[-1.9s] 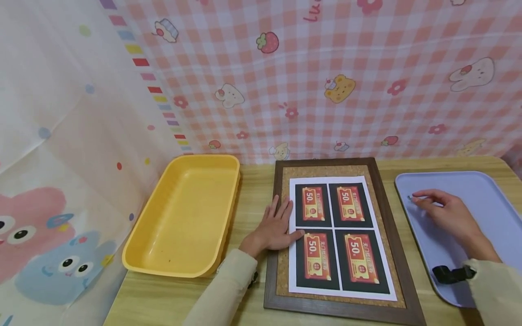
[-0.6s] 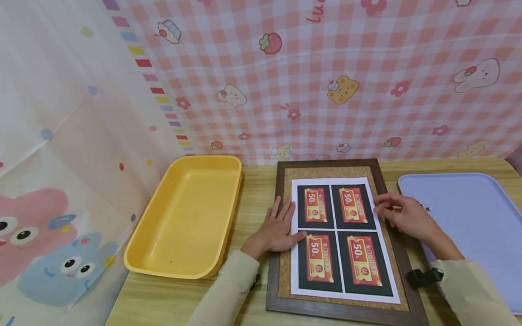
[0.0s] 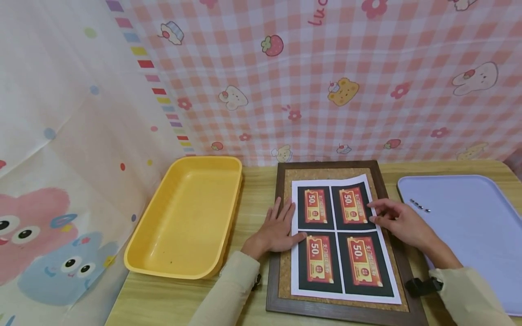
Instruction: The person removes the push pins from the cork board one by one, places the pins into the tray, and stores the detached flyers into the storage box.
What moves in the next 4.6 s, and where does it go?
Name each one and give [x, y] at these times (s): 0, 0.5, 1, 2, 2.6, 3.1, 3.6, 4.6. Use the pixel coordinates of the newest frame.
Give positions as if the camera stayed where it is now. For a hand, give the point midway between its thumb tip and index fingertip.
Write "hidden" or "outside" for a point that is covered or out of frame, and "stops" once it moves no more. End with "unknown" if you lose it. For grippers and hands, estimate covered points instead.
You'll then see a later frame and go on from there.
white flyer printed with four red coupons: [336, 231] [336, 231] [336, 229] [332, 218] [326, 215] [307, 213] [282, 211] [244, 209]
left hand: [297, 214] [297, 214] [299, 213] [296, 205] [287, 202] [269, 201] [247, 199] [213, 199]
right hand: [362, 208] [358, 213] [360, 209] [361, 201] [357, 197] [340, 196] [314, 196] [275, 197]

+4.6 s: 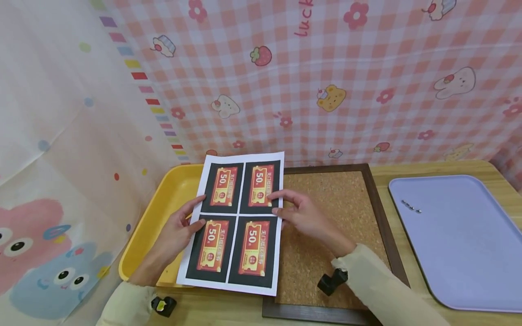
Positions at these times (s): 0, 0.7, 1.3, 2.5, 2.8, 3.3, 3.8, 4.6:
white flyer printed with four red coupons: [238, 215] [215, 215] [201, 217] [193, 221] [192, 221] [193, 222] [196, 226] [194, 227]
left hand: [207, 205] [185, 203] [174, 203] [168, 204] [168, 205] [169, 205] [172, 209] [172, 210]
right hand: [268, 202] [244, 203] [229, 205] [215, 210] [213, 211] [205, 215] [205, 219] [205, 224]

